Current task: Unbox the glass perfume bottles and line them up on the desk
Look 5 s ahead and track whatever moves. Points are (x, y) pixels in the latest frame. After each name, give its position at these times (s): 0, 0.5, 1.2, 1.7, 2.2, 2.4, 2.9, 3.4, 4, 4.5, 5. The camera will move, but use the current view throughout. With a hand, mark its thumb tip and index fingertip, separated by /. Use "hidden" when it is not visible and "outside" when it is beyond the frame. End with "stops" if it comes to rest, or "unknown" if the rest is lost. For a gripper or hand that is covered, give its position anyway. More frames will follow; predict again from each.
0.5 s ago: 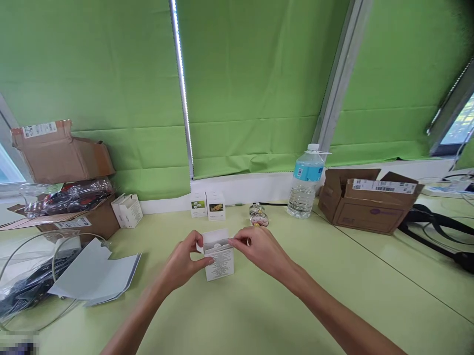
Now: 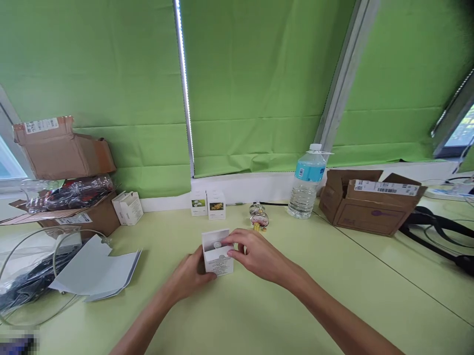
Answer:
white perfume box with green flower picture: (218, 255) (216, 253) (219, 256) (220, 257) (217, 253) (210, 248) (206, 248) (200, 244) stops
round glass perfume bottle: hidden hidden hidden hidden hidden (226, 251) (227, 247) (231, 256) (229, 265) stops
silver perfume cap: (217, 245) hidden hidden hidden hidden (236, 247) (239, 246) (242, 247) (237, 248) (232, 249) (234, 242)
left hand: (215, 273)/(213, 246) (201, 267)/(210, 251) (203, 268)/(212, 253) (203, 268)/(213, 253) (198, 264)/(207, 251) (192, 261)/(200, 247) (186, 259)/(197, 246) (185, 259)/(191, 241) (229, 271)/(233, 261) (228, 269)/(230, 260) (226, 269)/(228, 259)

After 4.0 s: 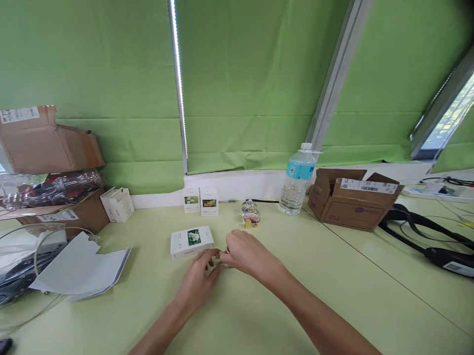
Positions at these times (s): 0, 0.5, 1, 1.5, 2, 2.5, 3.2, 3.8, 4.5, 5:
round glass perfume bottle: (220, 260) (222, 262) (223, 259) (221, 257) (220, 258) (221, 260) (216, 263) (211, 263) stops
silver perfume cap: (228, 244) (223, 245) (225, 238) (238, 256) hidden hidden hidden hidden hidden hidden
right hand: (228, 254)/(235, 260) (224, 251)/(223, 246) (225, 242)/(226, 240) (247, 261)/(238, 258) (229, 260)/(229, 247) (221, 246)/(223, 253) (221, 252)/(223, 259) (218, 253)/(220, 263) stops

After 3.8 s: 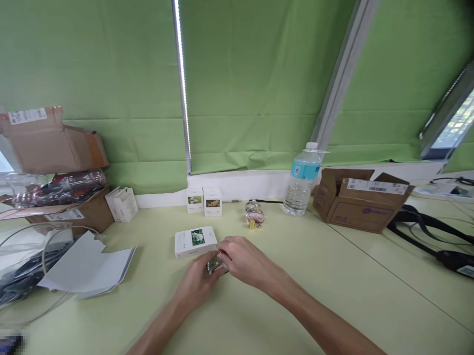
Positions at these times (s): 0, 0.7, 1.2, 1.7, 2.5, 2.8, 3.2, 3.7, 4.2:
round glass perfume bottle: (216, 264) (216, 264) (215, 265) (221, 264) (220, 264) (220, 264) (218, 262) (243, 229) (258, 227)
left hand: (223, 268)/(226, 256) (224, 267)/(226, 260) (225, 268)/(225, 259) (225, 270)/(222, 258) (223, 269)/(221, 256) (223, 270)/(222, 257) (222, 270)/(221, 254) (219, 264)/(216, 258) (217, 264)/(218, 264)

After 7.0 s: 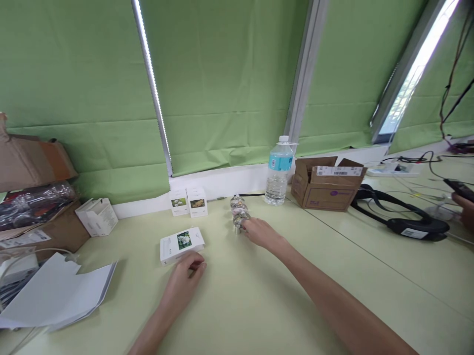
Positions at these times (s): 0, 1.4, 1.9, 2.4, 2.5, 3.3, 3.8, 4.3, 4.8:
white perfume box with green flower picture: (181, 244) (181, 244) (181, 244) (181, 244) (181, 243) (186, 239) (184, 243) (198, 247) (188, 240)
white cardboard insert: hidden hidden hidden hidden hidden hidden hidden (198, 237) (208, 236)
left hand: (204, 264)/(206, 267) (204, 264)/(206, 266) (203, 265)/(206, 268) (193, 259)/(197, 256) (187, 255)/(190, 249) (181, 255)/(180, 241) (180, 256)/(178, 240) (192, 258)/(193, 242) (186, 250)/(180, 232)
right hand: (253, 230)/(247, 232) (248, 230)/(249, 232) (249, 231)/(252, 236) (242, 228)/(248, 239) (237, 230)/(245, 243) (213, 238)/(202, 241) (193, 284)/(181, 274) (208, 241)/(204, 241) (220, 219)/(226, 229)

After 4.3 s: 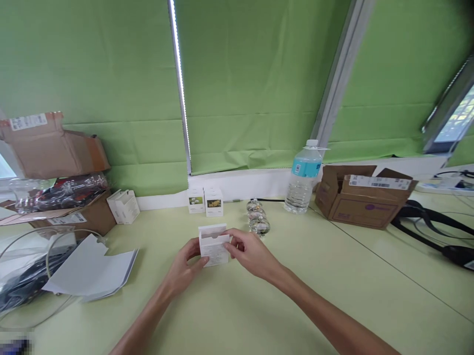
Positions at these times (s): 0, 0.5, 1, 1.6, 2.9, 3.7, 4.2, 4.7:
white perfume box with green flower picture: (214, 247) (204, 238) (201, 231) (201, 231) (201, 231) (201, 231) (201, 231) hidden
white cardboard insert: (216, 237) (229, 237) (226, 243) (209, 246) (198, 248) (89, 263) (92, 267) (92, 267)
left hand: (209, 256)/(209, 241) (203, 248)/(197, 230) (234, 281)/(221, 239) (194, 242)/(195, 242) (182, 256)/(179, 230) (73, 268)/(81, 249) (142, 258)/(143, 246) unknown
right hand: (226, 242)/(222, 241) (242, 222)/(247, 233) (235, 223)/(243, 241) (232, 240)/(230, 241) (221, 247)/(218, 237) (211, 271)/(209, 273) (212, 268)/(209, 271) (215, 278)/(211, 246)

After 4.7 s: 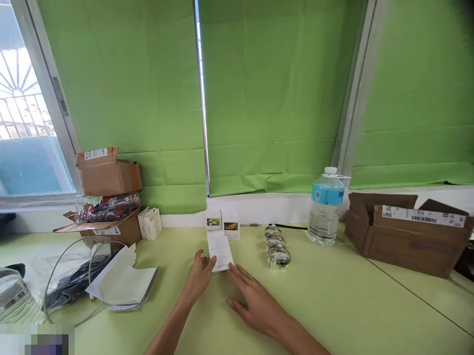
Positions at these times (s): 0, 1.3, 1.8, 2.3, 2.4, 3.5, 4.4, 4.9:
white perfume box with yellow flower picture: (231, 226) (231, 226) (231, 226) (233, 226) (231, 224) (231, 276) (237, 287) (234, 286)
right hand: (232, 305)/(227, 271) (231, 301)/(224, 286) (230, 306)/(225, 287) (231, 306)/(229, 293) (233, 305)/(229, 293) (237, 274)/(230, 268) (252, 287)/(251, 293) (248, 264)/(240, 268)

